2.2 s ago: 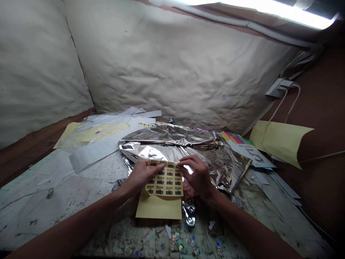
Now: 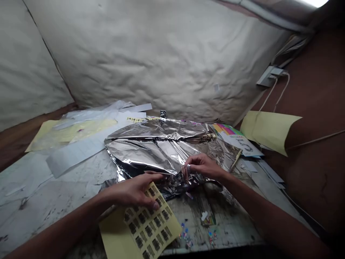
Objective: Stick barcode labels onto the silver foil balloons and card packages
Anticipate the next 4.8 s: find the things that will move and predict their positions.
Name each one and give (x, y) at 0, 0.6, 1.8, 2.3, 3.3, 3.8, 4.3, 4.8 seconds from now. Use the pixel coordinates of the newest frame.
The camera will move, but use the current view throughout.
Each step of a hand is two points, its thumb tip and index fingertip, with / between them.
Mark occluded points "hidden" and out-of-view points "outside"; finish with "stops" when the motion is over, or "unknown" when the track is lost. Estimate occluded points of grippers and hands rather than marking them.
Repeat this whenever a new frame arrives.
yellow barcode label sheet: (140, 227) (156, 204) (156, 203) (154, 185) (147, 181) (134, 202) (128, 222) (127, 224)
silver foil balloon: (164, 155) (157, 126) (171, 127) (165, 128) stops
small barcode label: hidden hidden hidden hidden (153, 154) (176, 175) (177, 182) (177, 187)
left hand: (158, 209)/(167, 175) (150, 229)/(166, 181) (153, 219)/(166, 180) (156, 161)/(154, 149) (149, 155)/(148, 159) (153, 169)/(148, 175) (154, 192)/(162, 178) (154, 193)/(162, 179)
right hand: (185, 168)/(185, 172) (173, 111)/(174, 112) (208, 121)/(209, 120) (179, 133)/(174, 133) (159, 157)/(155, 154) (177, 176)/(180, 177) (178, 180)/(178, 181) (187, 192)/(180, 193)

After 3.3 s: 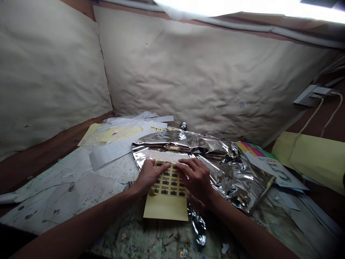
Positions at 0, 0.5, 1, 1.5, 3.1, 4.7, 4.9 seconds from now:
yellow barcode label sheet: (167, 191) (154, 209) (147, 229) (146, 231) (151, 239) (173, 210) (172, 205)
silver foil balloon: (197, 162) (197, 162) (197, 162) (197, 162) (186, 166) (199, 144) (195, 141)
small barcode label: (175, 165) (197, 191) (196, 200) (197, 205) hidden hidden hidden
left hand: (172, 165)/(169, 169) (175, 180)/(168, 185) (174, 204)/(181, 192) (173, 205)/(180, 192) (174, 227)/(185, 191) (171, 238)/(189, 192) unknown
right hand: (180, 168)/(176, 166) (199, 192)/(201, 194) (197, 197)/(197, 199) (208, 213)/(199, 213) (205, 171)/(204, 173) (229, 139)/(230, 143) (230, 141)/(231, 143)

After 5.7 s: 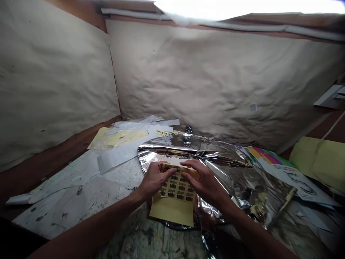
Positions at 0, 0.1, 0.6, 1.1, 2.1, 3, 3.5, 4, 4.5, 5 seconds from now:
yellow barcode label sheet: (174, 196) (174, 199) (179, 202) (157, 226) (153, 247) (156, 249) (180, 224) (176, 194) (182, 202) (178, 204)
silver foil balloon: (208, 171) (208, 171) (208, 171) (208, 171) (192, 179) (178, 166) (179, 139) (192, 145) stops
small barcode label: hidden (179, 169) (183, 179) (209, 212) hidden hidden hidden hidden hidden hidden
left hand: (178, 169)/(177, 171) (179, 170)/(178, 174) (174, 164)/(173, 177) (180, 189)/(171, 195) (186, 210)/(182, 218) (188, 232)/(190, 200) (185, 238)/(190, 199) (172, 161)/(172, 156) (183, 177)/(182, 181) (179, 177)/(177, 185)
right hand: (184, 172)/(181, 164) (183, 172)/(180, 167) (187, 176)/(184, 176) (211, 209)/(212, 212) (214, 219)/(212, 219) (195, 154)/(199, 158) (193, 120)/(194, 122) (187, 155)/(180, 153) (185, 173)/(182, 170) (183, 174)/(180, 171)

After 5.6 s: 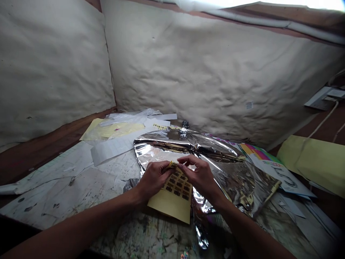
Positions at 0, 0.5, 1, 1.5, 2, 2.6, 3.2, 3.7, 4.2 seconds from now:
yellow barcode label sheet: (171, 194) (172, 194) (172, 191) (171, 190) (170, 190) (167, 202) (152, 232) (147, 234) (146, 235)
silver foil balloon: (204, 164) (204, 164) (204, 164) (204, 164) (204, 164) (204, 164) (204, 164) (204, 164) (194, 169)
small barcode label: hidden hidden hidden (176, 164) (177, 163) (190, 178) (201, 204) (199, 203) hidden
left hand: (175, 170)/(176, 173) (175, 169)/(176, 173) (175, 168)/(176, 171) (174, 167)/(174, 172) (174, 165)/(170, 174) (177, 170)/(170, 179) (180, 209)/(187, 192) (179, 209)/(186, 192) (180, 222)/(190, 201)
right hand: (180, 165)/(178, 163) (181, 166)/(177, 165) (180, 165)/(178, 165) (181, 165)/(179, 165) (183, 165)/(180, 166) (198, 177)/(197, 178) (205, 202)/(206, 204) (206, 201)/(202, 195) (210, 210)/(205, 210)

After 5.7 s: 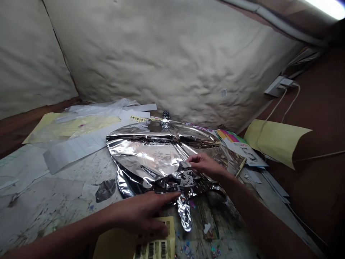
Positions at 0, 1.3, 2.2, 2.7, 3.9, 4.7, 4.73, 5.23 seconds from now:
yellow barcode label sheet: (137, 243) (154, 184) (145, 193) (148, 188) (148, 190) (125, 230) (123, 232) (142, 247)
silver foil balloon: (166, 158) (168, 131) stops
silver foil balloon: hidden (185, 152) (185, 152) (185, 152) (185, 152) (173, 162) (173, 162) (165, 162)
small barcode label: hidden hidden hidden (157, 155) (183, 190) hidden hidden hidden
left hand: (166, 231)/(178, 192) (157, 158)/(157, 155) (155, 159)/(156, 161) (154, 160)/(152, 164) (155, 160)/(153, 164) (159, 191)/(157, 197) (160, 196)/(159, 201) (170, 218)/(178, 219)
right hand: (186, 166)/(187, 168) (163, 167)/(161, 160) (161, 157)/(159, 155) (161, 158)/(160, 156) (185, 186)/(188, 188) (188, 196)/(183, 198) (188, 194)/(184, 197) (184, 183)/(189, 182)

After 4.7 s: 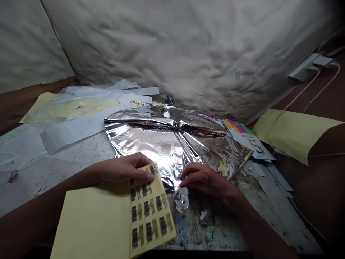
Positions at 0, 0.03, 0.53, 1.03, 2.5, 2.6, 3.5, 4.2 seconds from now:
yellow barcode label sheet: (116, 214) (114, 216) (134, 231) (139, 231) (164, 202) (152, 203) (164, 181) (156, 187)
silver foil balloon: (171, 149) (172, 149) (163, 148) (163, 147) (156, 114) (157, 114) (169, 115) (169, 115)
left hand: (155, 178)/(153, 183) (155, 183)/(154, 188) (165, 206)/(173, 207) (167, 206)/(169, 210) (161, 215)/(165, 212) (163, 197)/(170, 192) (158, 151)/(156, 148) (155, 151)/(153, 154)
right hand: (186, 184)/(181, 186) (186, 182)/(182, 185) (183, 171)/(188, 170) (182, 165)/(186, 165) (164, 104)/(166, 101) unknown

